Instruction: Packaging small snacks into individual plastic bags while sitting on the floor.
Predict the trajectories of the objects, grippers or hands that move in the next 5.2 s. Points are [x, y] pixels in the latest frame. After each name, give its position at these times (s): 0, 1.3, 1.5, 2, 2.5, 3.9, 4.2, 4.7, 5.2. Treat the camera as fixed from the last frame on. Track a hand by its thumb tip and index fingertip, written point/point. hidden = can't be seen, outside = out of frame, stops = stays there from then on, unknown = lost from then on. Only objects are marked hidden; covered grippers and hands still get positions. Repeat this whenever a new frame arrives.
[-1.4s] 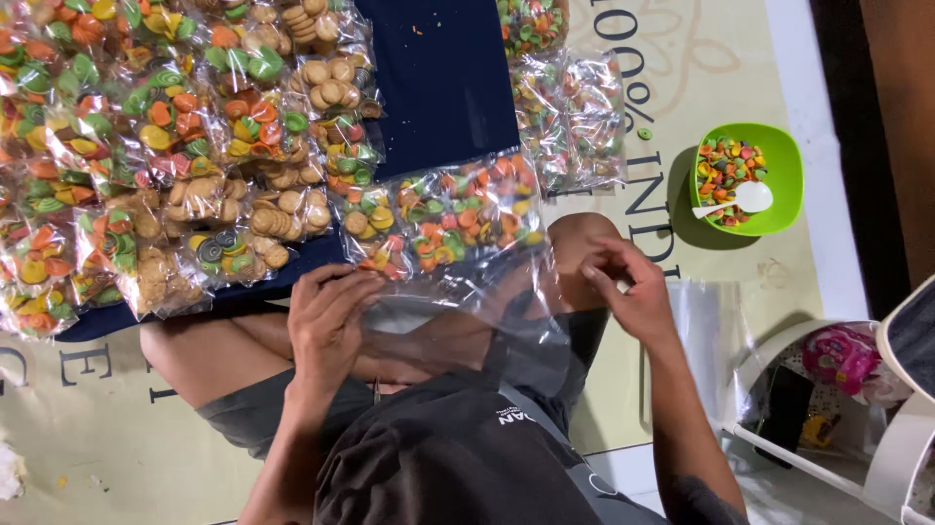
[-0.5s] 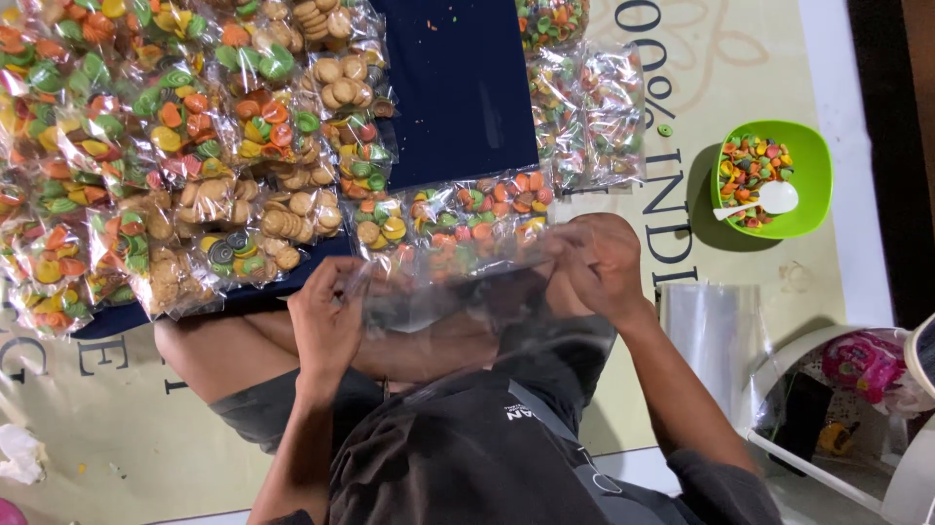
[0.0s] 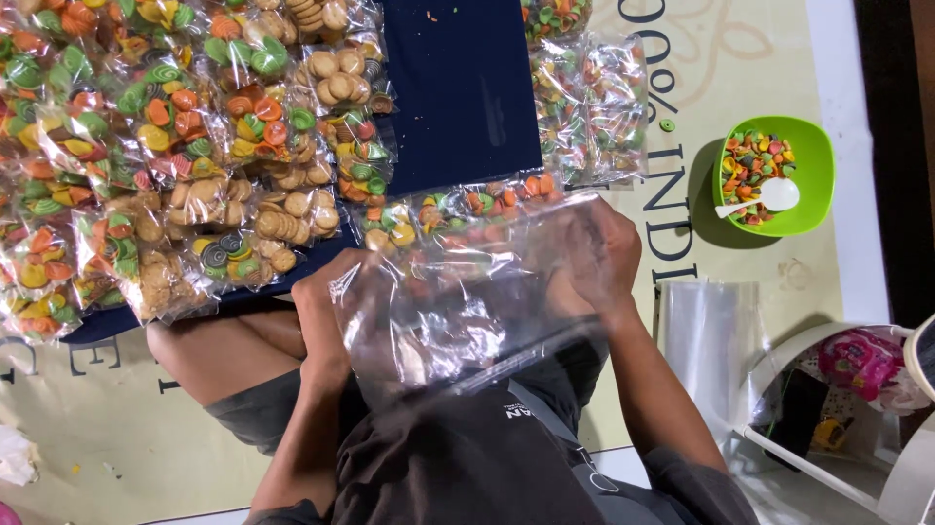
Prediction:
large clear bag filled with colorful snack packets: [460, 248] [469, 252] [472, 215] [461, 186] [469, 228] [623, 220] [604, 214] [650, 60] [600, 76]
left hand: [380, 272]/[386, 269] [389, 259]/[388, 257] [377, 234]/[372, 197] [380, 226]/[380, 223] [382, 264]/[369, 293] [527, 232]/[563, 203] [563, 234]/[593, 189] [528, 248]/[528, 205] [532, 236]/[536, 209]
right hand: [565, 213]/[563, 233] [562, 203]/[564, 199] [573, 182]/[576, 177] [560, 203]/[563, 194] [553, 212]/[576, 199] [685, 328]/[684, 200] [660, 246]/[641, 238] [628, 73]/[619, 53] [586, 116]/[571, 72]

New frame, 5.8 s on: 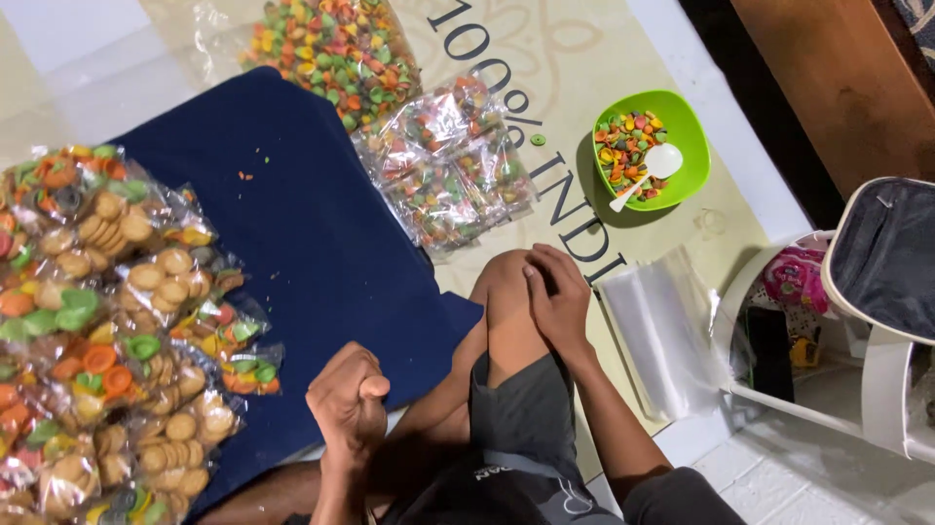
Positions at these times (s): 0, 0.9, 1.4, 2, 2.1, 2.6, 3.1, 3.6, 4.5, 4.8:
large clear plastic bag: hidden [660, 335] [671, 328] [561, 382] [384, 355] [263, 368] [281, 417] [276, 401] [199, 467] [214, 485]
left hand: [392, 373]/[376, 397] [443, 456]/[447, 448] [463, 472]/[471, 463] [462, 509]/[460, 374] [421, 506]/[423, 375] [296, 468]/[264, 388] [261, 464]/[266, 421] [165, 481]/[255, 423] [345, 487]/[330, 502] [371, 466]/[346, 479]
right hand: [527, 270]/[528, 255] [647, 329]/[662, 321] [657, 327]/[676, 342] [512, 443]/[511, 445] [446, 491]/[445, 489] [435, 396]/[429, 376] [383, 346]/[386, 287] [368, 333]/[357, 326] [330, 252]/[327, 126] [411, 289]/[406, 248]

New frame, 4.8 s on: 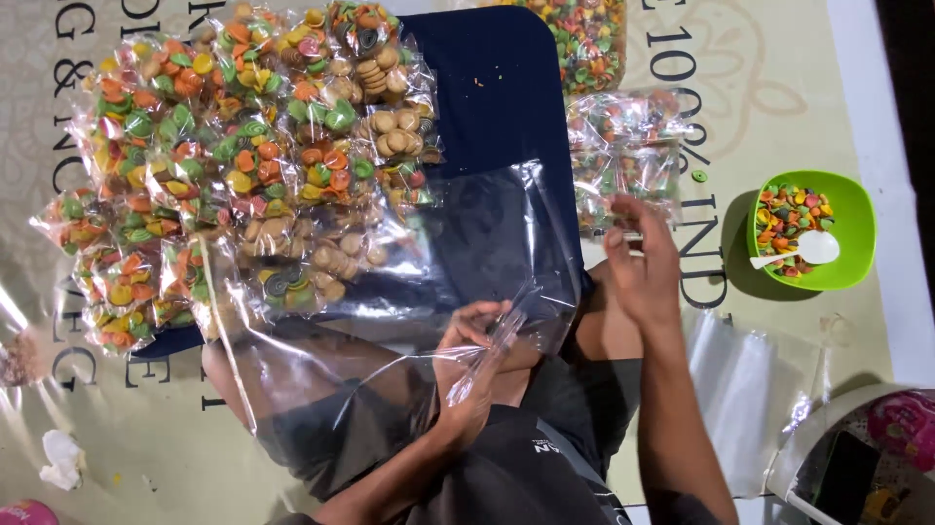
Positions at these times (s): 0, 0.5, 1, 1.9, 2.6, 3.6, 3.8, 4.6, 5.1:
large clear plastic bag: [394, 299] [421, 276] [437, 283] [468, 311] [445, 304] [478, 281] [479, 280] [472, 298] [449, 300]
small packet of yellow, green and dark snacks: [288, 289] [288, 289] [288, 289] [288, 289] [288, 289] [288, 289] [287, 277] [331, 236] [596, 245]
left hand: [511, 350]/[487, 349] [559, 507]/[570, 484] [533, 314]/[511, 257] [541, 306]/[538, 301] [530, 265]/[530, 268] [532, 252]/[532, 256] [531, 252]/[533, 256] [534, 247]/[530, 242] [540, 267]/[532, 244]
right hand: [609, 229]/[612, 199] [569, 264]/[594, 205] [571, 280]/[583, 250] [622, 303]/[623, 280] [516, 283]/[525, 271] [290, 301]/[262, 251] [294, 295]/[278, 258] [339, 220]/[332, 205] [628, 241]/[622, 223]

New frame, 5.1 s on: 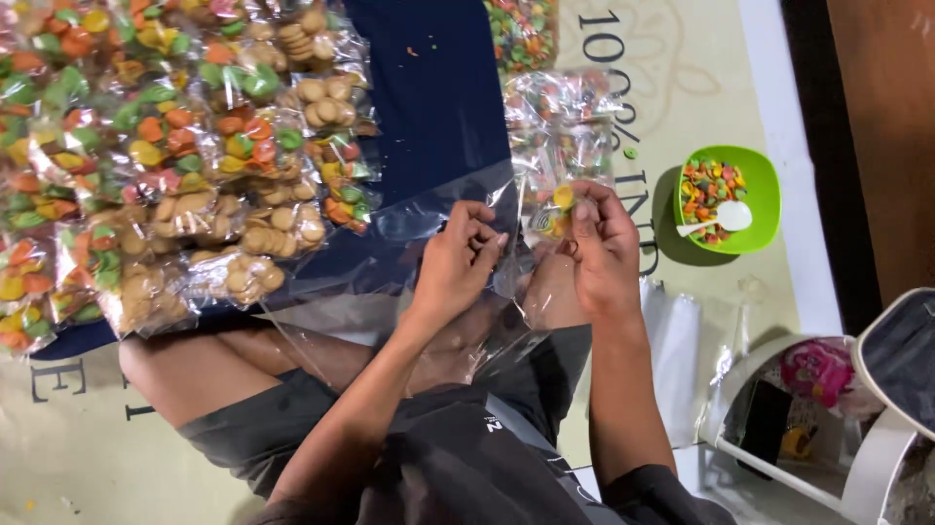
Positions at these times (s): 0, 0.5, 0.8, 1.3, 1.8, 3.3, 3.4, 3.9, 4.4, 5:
large clear plastic bag: [409, 284] [427, 279] [431, 278] [442, 282] [461, 207] [464, 202] [463, 209] [456, 208] [452, 234] [467, 249]
small packet of yellow, green and dark snacks: [552, 211] [563, 221] [542, 237] [538, 231] hidden [484, 214] [474, 204] [445, 162] [443, 139] [499, 159]
left hand: [499, 240]/[488, 218] [513, 239]/[503, 223] [506, 233]/[501, 221] [544, 260]/[543, 242] [622, 291]/[649, 277] [513, 341]/[517, 349] [511, 341]/[515, 353] [511, 359]/[513, 366] [529, 380]/[535, 391] [563, 386]/[542, 344]
right hand: [583, 204]/[575, 187] [576, 223]/[566, 215] [540, 250]/[536, 228] [545, 260]/[538, 252] [599, 312]/[599, 292] [490, 259]/[482, 220] [480, 262]/[478, 220] [451, 244]/[452, 182] [450, 211]/[461, 150] [491, 232]/[513, 171]

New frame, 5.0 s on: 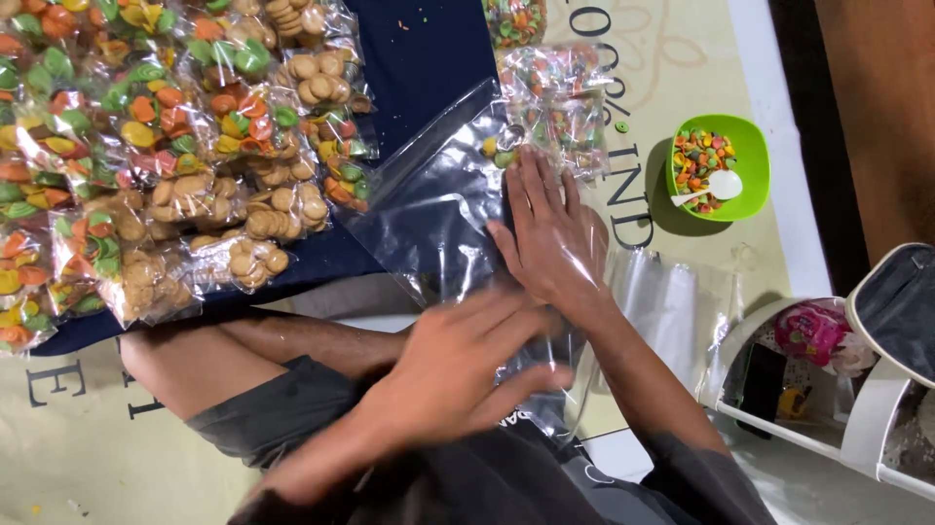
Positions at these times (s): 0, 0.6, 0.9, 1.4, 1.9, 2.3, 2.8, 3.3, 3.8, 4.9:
large clear plastic bag: [467, 241] [467, 228] [472, 234] [473, 234] [477, 248] [486, 270] [509, 271] [506, 266] [507, 266] [509, 257]
small packet of yellow, green and dark snacks: [501, 149] [492, 147] [483, 139] [485, 137] [479, 117] [447, 154] [432, 174] [431, 173] [427, 171] hidden
left hand: [566, 370]/[545, 330] [631, 262]/[615, 253] [580, 297]/[577, 262] [474, 318]/[486, 332] [498, 334]/[504, 356] [520, 375]/[522, 404] [452, 242]/[434, 200] [466, 262]/[432, 203] [478, 253]/[456, 178] [477, 249]/[448, 184]
right hand: [491, 224]/[514, 163] [473, 228]/[493, 166] [462, 215]/[480, 153] [464, 211]/[466, 166] [459, 215]/[462, 150] [461, 249]/[438, 185] [455, 277]/[427, 215] [450, 279]/[429, 216] [456, 289]/[430, 222] [366, 198]/[382, 165]

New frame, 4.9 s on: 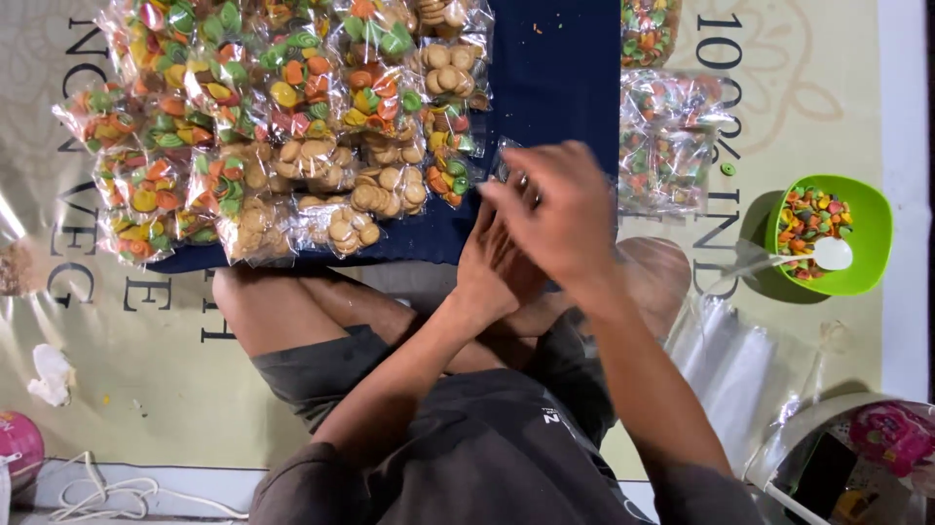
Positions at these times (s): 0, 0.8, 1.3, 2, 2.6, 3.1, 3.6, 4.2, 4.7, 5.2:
large clear plastic bag: [584, 270] [558, 252] [563, 253] [563, 253] [563, 253] [563, 253] [563, 253] [574, 258] [555, 260] [556, 276]
small packet of orange, green and yellow snacks: [449, 179] [566, 197] [573, 223] [559, 214] [545, 222] [549, 232] [631, 317] [714, 293] [668, 309] [619, 286]
left hand: [565, 256]/[554, 187] [539, 229]/[530, 195] [551, 229]/[555, 211] [555, 221]/[557, 217] [548, 224]/[524, 228] [548, 224]/[539, 227] [686, 358]/[681, 362] [698, 372]/[700, 358] [735, 340]/[721, 306] [713, 333]/[719, 329]
right hand: [484, 185]/[506, 157] [558, 218]/[606, 146] [571, 253]/[629, 157] [579, 225]/[593, 199] [578, 224]/[584, 218] [597, 236]/[614, 219] [662, 329]/[666, 316] [741, 301]/[759, 292] [708, 317]/[709, 303] [704, 344]/[663, 292]

